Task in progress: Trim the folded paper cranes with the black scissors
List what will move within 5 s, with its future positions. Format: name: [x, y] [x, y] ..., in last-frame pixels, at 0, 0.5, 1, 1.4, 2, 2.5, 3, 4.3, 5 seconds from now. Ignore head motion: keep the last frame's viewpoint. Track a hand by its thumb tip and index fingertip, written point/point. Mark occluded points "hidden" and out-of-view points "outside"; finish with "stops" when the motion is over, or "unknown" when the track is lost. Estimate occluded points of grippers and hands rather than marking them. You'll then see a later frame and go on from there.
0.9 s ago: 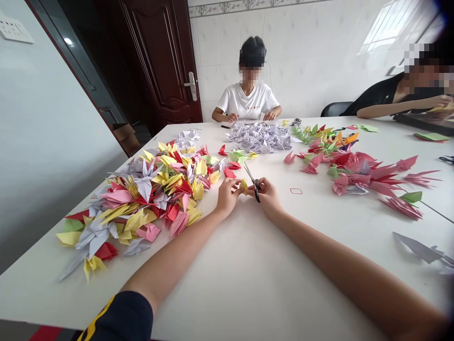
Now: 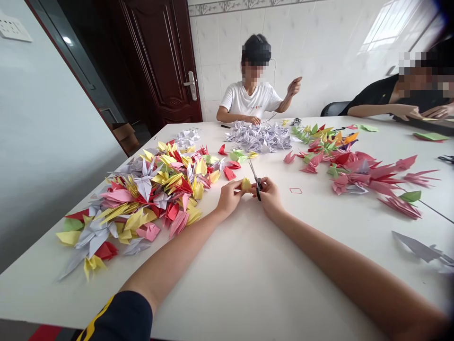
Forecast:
left hand: [247, 191]/[249, 184] [241, 190]/[246, 181] [241, 185]/[247, 182] [246, 182]/[244, 195] [246, 182]/[244, 193] [247, 182]/[245, 188] [244, 182]/[236, 187] [243, 184]/[239, 185] [252, 199]/[252, 190]

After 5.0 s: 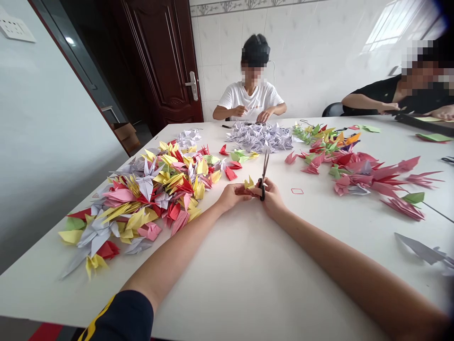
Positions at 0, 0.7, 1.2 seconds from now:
black-handled scissors: [263, 179] [256, 181] [251, 186]
left hand: [253, 199]/[253, 190] [249, 188]/[248, 186] [247, 187]/[248, 182]

